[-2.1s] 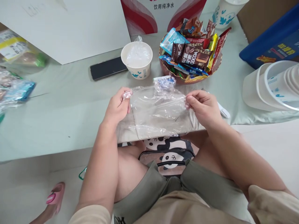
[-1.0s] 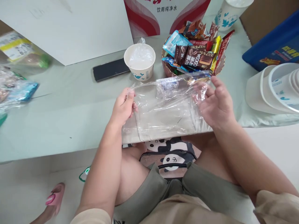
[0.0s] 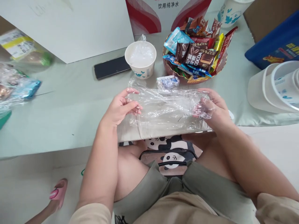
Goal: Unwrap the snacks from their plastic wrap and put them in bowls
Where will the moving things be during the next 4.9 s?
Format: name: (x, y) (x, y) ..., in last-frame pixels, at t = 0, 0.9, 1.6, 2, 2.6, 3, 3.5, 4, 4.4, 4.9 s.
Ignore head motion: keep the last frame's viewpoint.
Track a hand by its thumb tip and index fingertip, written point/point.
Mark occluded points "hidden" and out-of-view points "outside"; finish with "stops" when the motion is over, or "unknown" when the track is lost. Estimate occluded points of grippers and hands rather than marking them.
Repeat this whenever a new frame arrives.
clear plastic wrap: (168, 106) (165, 111) (155, 128) (162, 113) (165, 95) (164, 105) (160, 117) (156, 115) (168, 113) (170, 114)
left hand: (140, 102)/(139, 96) (130, 94)/(134, 96) (141, 122)/(147, 106) (132, 87)/(136, 84) (160, 113)/(159, 112) (152, 107)/(153, 109) (156, 114)/(155, 103) (153, 112)/(140, 79) (159, 111)/(158, 97) (156, 107)/(157, 107)
right hand: (198, 97)/(196, 92) (199, 118)/(194, 121) (179, 125)/(169, 109) (171, 115)/(167, 115) (172, 106)/(165, 103) (176, 107)/(173, 109) (181, 113)/(177, 115) (167, 115)/(168, 103) (172, 112)/(175, 105) (180, 106)/(181, 106)

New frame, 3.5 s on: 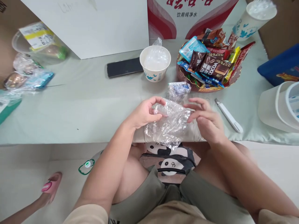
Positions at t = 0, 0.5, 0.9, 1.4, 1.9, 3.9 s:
clear plastic wrap: (168, 121) (166, 118) (180, 118) (180, 121) (168, 104) hidden
paper cup with blue print: (155, 63) (155, 63) (155, 63) (155, 63) (155, 63) (152, 68)
left hand: (165, 118)/(164, 107) (163, 116)/(153, 81) (168, 116)/(169, 101) (167, 111)/(167, 111) (153, 101)/(153, 93) (129, 85)/(129, 88)
right hand: (191, 119)/(186, 121) (177, 120)/(177, 108) (182, 118)/(184, 111) (192, 112)/(192, 113) (176, 109)/(181, 107) (139, 76)/(144, 72)

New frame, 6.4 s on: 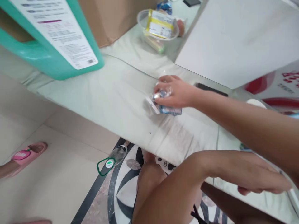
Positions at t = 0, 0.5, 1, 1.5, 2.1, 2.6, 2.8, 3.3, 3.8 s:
clear plastic wrap: (166, 106) (264, 165) (298, 172) outside outside outside outside outside outside
blue snack packets: (168, 107) (263, 164) outside outside outside outside outside outside outside
wrapped brown snack: (153, 103) hidden hidden hidden (228, 141) stops
wrapped silvery snack: (164, 84) (240, 144) (250, 140) (240, 139) stops
white utility knife: (292, 192) (292, 192) (292, 192) (286, 180) outside (286, 178) (273, 175) (279, 176) (293, 175)
left hand: (278, 188)/(262, 186) outside (243, 153)/(238, 144) outside/(268, 148) (298, 167)/(278, 168) (276, 170)/(272, 166) (283, 173)/(277, 166) (285, 171)/(277, 161) (266, 166)/(272, 162)
right hand: (154, 102)/(153, 95) (227, 152)/(228, 145) (269, 174)/(269, 156) (295, 183)/(290, 176) outside outside/(298, 200) (293, 188)/(291, 203) (298, 187)/(290, 181) outside/(284, 192)

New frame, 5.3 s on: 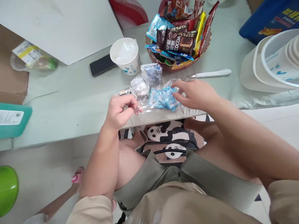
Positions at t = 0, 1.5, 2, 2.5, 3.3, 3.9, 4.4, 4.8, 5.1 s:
clear plastic wrap: (161, 100) (163, 100) (158, 105) (158, 94) (164, 92) (154, 107) (149, 103) (152, 88) (160, 88)
blue snack packets: (164, 98) (166, 92) (167, 91) (217, 48) (177, 27) stops
left hand: (133, 109)/(134, 111) (143, 87)/(141, 89) (144, 88)/(142, 92) (142, 81)/(145, 89) (152, 77)/(152, 84) (116, 83)/(119, 87) (130, 93)/(126, 91) (121, 84)/(115, 79) (122, 87)/(120, 87)
right hand: (176, 93)/(173, 91) (168, 98)/(164, 90) (167, 97)/(165, 91) (204, 62)/(203, 58) (169, 44)/(169, 11) (174, 93)/(177, 81) (188, 85)/(206, 71) (174, 82)/(177, 83) (183, 69)/(182, 70)

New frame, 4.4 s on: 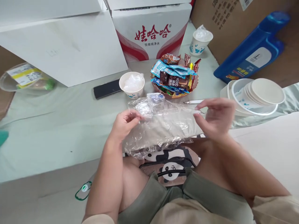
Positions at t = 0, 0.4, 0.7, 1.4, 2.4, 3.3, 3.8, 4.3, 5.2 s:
clear plastic wrap: (161, 128) (160, 114) (168, 114) (165, 120) (150, 120) (163, 129) (163, 120) (160, 113) (160, 120)
left hand: (143, 119)/(137, 116) (136, 112)/(127, 106) (135, 112)/(130, 112) (137, 109)/(133, 109) (133, 122)/(127, 97) (145, 111)/(151, 116) (155, 120)/(150, 109) (152, 115)/(151, 114) (149, 121)/(152, 116)
right hand: (193, 114)/(207, 106) (176, 108)/(179, 108) (185, 99)/(183, 99) (185, 107)/(189, 110) (159, 119)/(162, 119) (176, 111)/(174, 117) (167, 114)/(170, 101) (166, 119)/(166, 118) (166, 126)/(170, 128)

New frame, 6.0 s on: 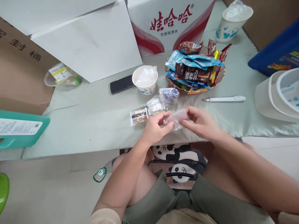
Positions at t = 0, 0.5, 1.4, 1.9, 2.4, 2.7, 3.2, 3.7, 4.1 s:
clear plastic wrap: (177, 118) (148, 64) (141, 71) stops
bowl of assorted snacks: (195, 70) (195, 70) (195, 70) (201, 64) (224, 44) (241, 32) (242, 27) (242, 10) outside
left hand: (174, 123)/(173, 118) (145, 108)/(145, 120) (141, 96)/(143, 103) (186, 58)/(176, 55) (213, 47)/(197, 55) (223, 63)/(209, 56) (233, 55)/(209, 58) (242, 36)/(218, 38) (238, 19)/(215, 21)
right hand: (177, 120)/(183, 118) (157, 70)/(151, 72) (219, 85)/(224, 83) (217, 79)/(225, 67) (245, 62)/(242, 64) (243, 61)/(243, 61) (248, 64)/(249, 62) (245, 66)/(243, 65) (248, 64)/(245, 64)

